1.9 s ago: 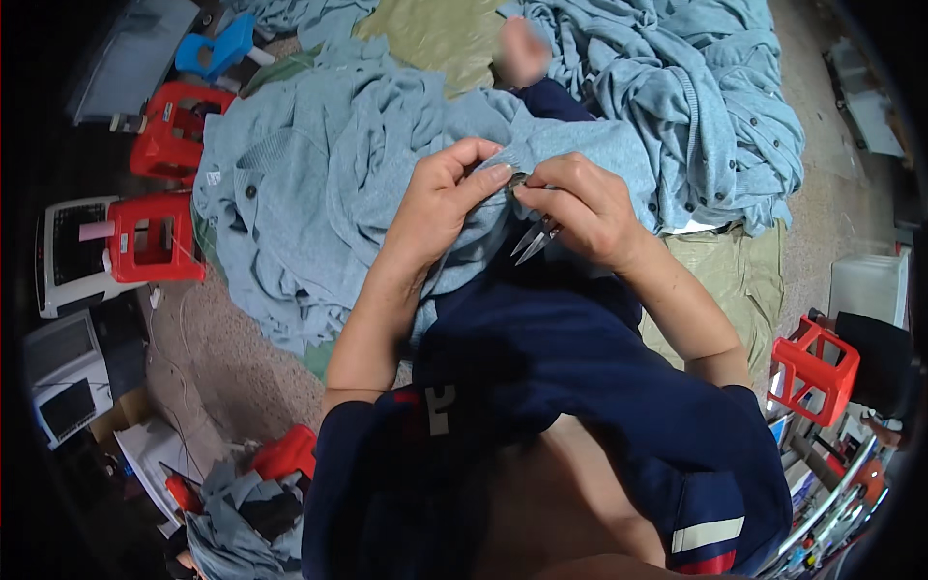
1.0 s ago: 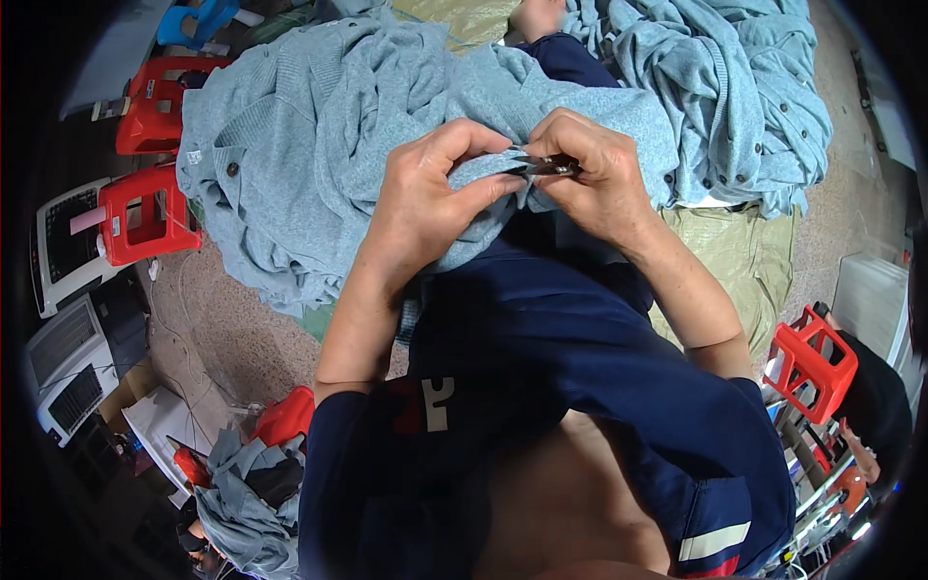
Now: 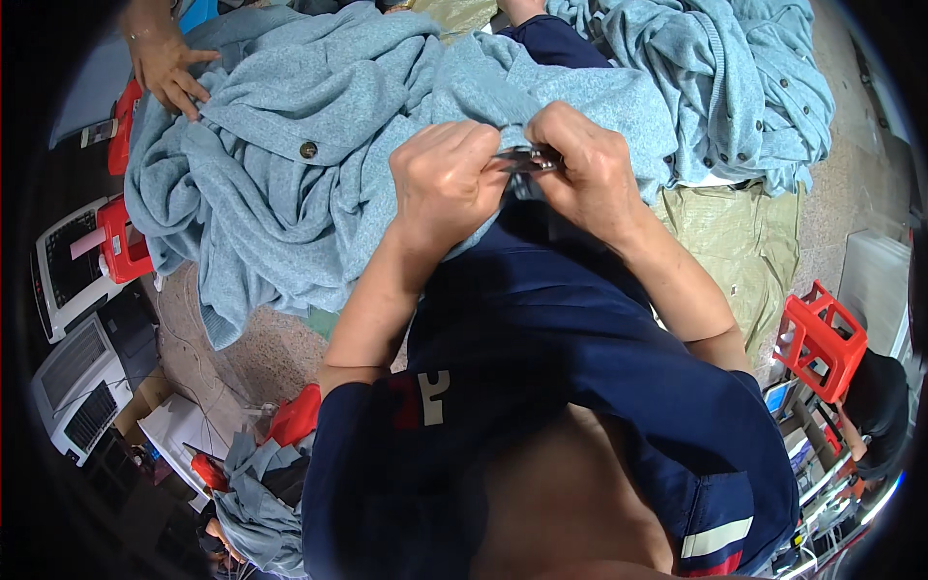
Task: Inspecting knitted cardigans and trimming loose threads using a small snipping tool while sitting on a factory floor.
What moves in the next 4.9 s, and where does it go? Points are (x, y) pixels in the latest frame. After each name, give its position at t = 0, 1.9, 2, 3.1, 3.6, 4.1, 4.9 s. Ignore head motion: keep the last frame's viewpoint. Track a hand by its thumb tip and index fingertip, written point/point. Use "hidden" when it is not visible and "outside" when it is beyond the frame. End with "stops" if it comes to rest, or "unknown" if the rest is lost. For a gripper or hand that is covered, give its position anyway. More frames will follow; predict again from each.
small metal thread snips: (531, 158) (516, 222) (516, 219) (552, 183) (615, 158) (613, 172) (606, 202)
light blue knitted cardigan: (544, 94) (518, 103) (519, 99) (517, 110) (523, 129) (498, 128) (512, 119)
left hand: (505, 152)/(480, 156) (484, 189)/(478, 157) (489, 198)/(482, 159) (482, 195)/(473, 176) (367, 194)/(366, 180) (410, 190)/(413, 167) (460, 147)/(470, 141)
right hand: (539, 150)/(544, 138) (503, 188)/(499, 178) (502, 190)/(499, 177) (521, 179)/(532, 172) (605, 166)/(601, 146) (593, 171)/(574, 149) (603, 180)/(591, 153)

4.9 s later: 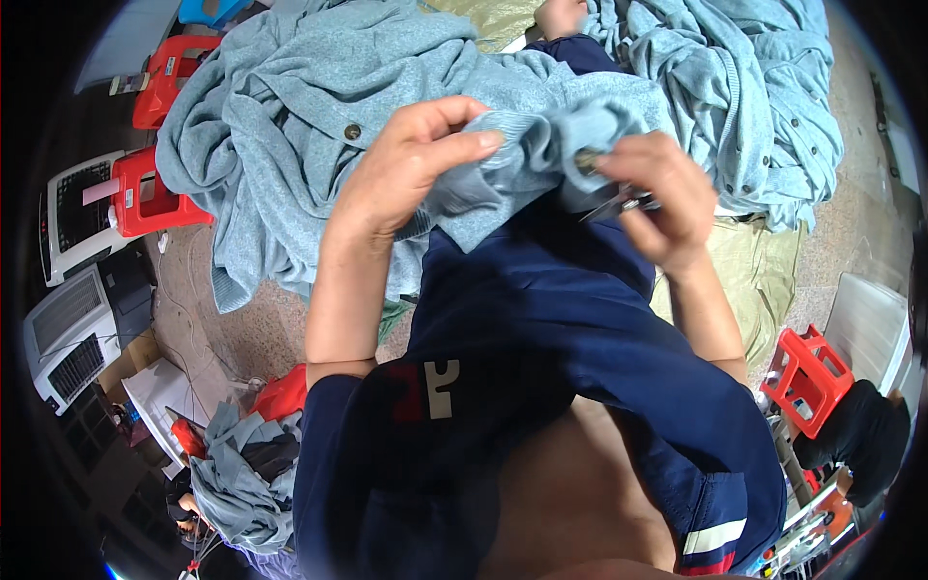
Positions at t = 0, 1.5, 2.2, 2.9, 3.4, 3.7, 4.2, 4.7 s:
small metal thread snips: (616, 204) (591, 145) (619, 201) (591, 235) (560, 190) (565, 191) (526, 168) hidden
light blue knitted cardigan: (544, 123) (532, 115) (552, 137) (546, 123) (560, 108) (550, 111) (575, 113) outside
left hand: (496, 141)/(504, 138) (451, 149)/(457, 130) (447, 222)/(453, 195) (509, 155)/(516, 140) (524, 189)/(525, 167) (515, 191)/(516, 173) (499, 166)/(491, 160) (396, 123)/(393, 114)
right hand: (615, 187)/(609, 161) (578, 146)/(578, 125) (590, 200)/(601, 195) (587, 213)/(569, 184) (531, 186)/(542, 155) (536, 189)/(548, 170) (524, 175)/(523, 151) unknown

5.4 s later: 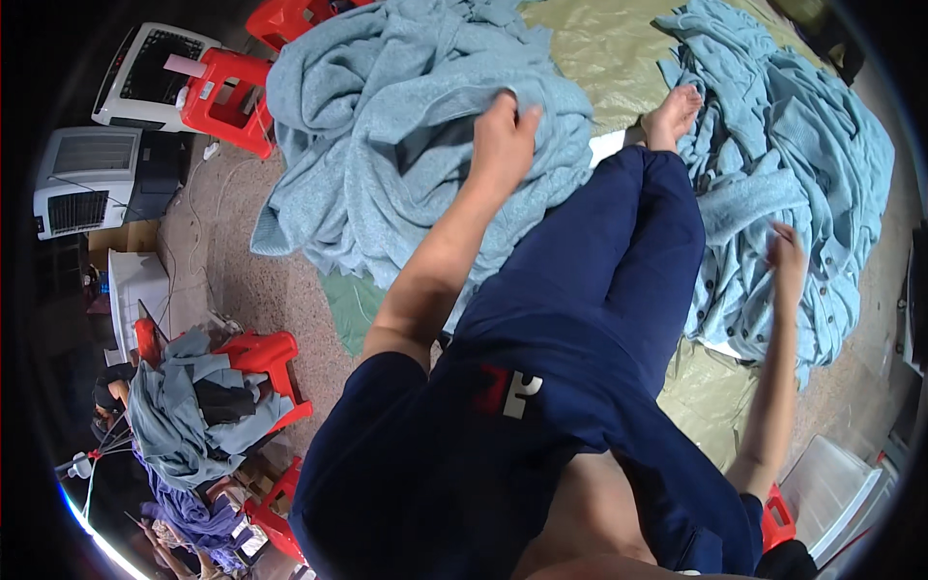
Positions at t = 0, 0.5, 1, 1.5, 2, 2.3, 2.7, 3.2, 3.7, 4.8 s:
small metal thread snips: hidden (584, 127) (631, 203) (663, 270) (628, 240) (616, 279) (649, 249) (653, 224) (671, 241) (709, 398)
light blue knitted cardigan: (450, 130) (505, 91) (709, 236) (560, 173) (559, 170) (563, 173) (548, 180) (541, 169) (542, 167) (627, 249)
left hand: (535, 112)/(523, 111) (527, 94)/(534, 114) (575, 23)/(647, 31) (475, 136)/(482, 130) (524, 167)/(526, 178) (516, 166)/(523, 165) (473, 168)/(483, 150) (435, 158)/(449, 138) (397, 156)/(409, 140) (528, 135)/(541, 132)
right hand: (770, 250)/(765, 234) (561, 124)/(582, 106) unknown

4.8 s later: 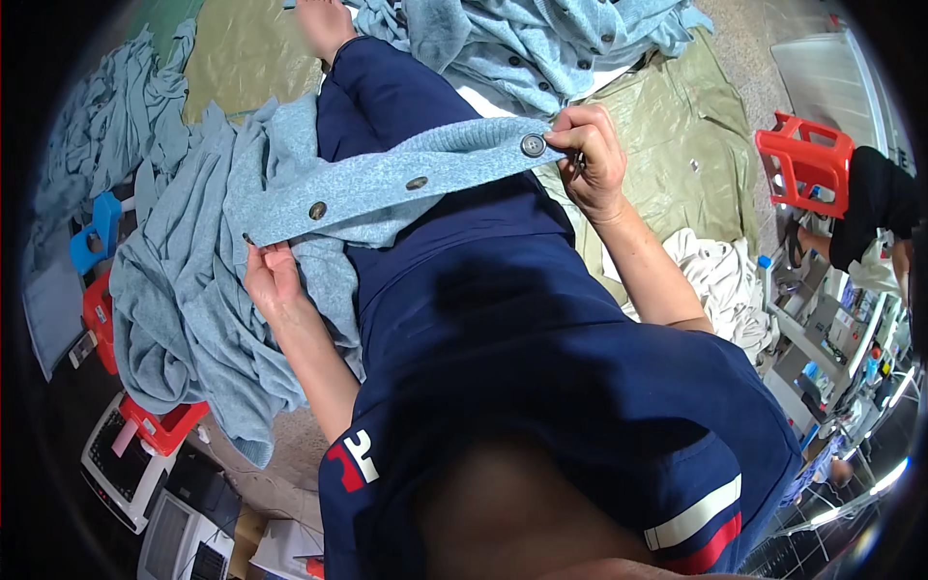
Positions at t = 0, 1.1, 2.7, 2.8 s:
small metal thread snips: (579, 159) (336, 200) (658, 23) (662, 25)
light blue knitted cardigan: (362, 196) (278, 255) (386, 159) (386, 164)
left hand: (249, 241)/(251, 225) (311, 212)/(319, 201) (307, 257)/(284, 245) (300, 265)/(280, 252)
right hand: (555, 142)/(557, 136) (343, 193)/(309, 191) (632, 24)/(631, 13) (637, 25)/(636, 14)

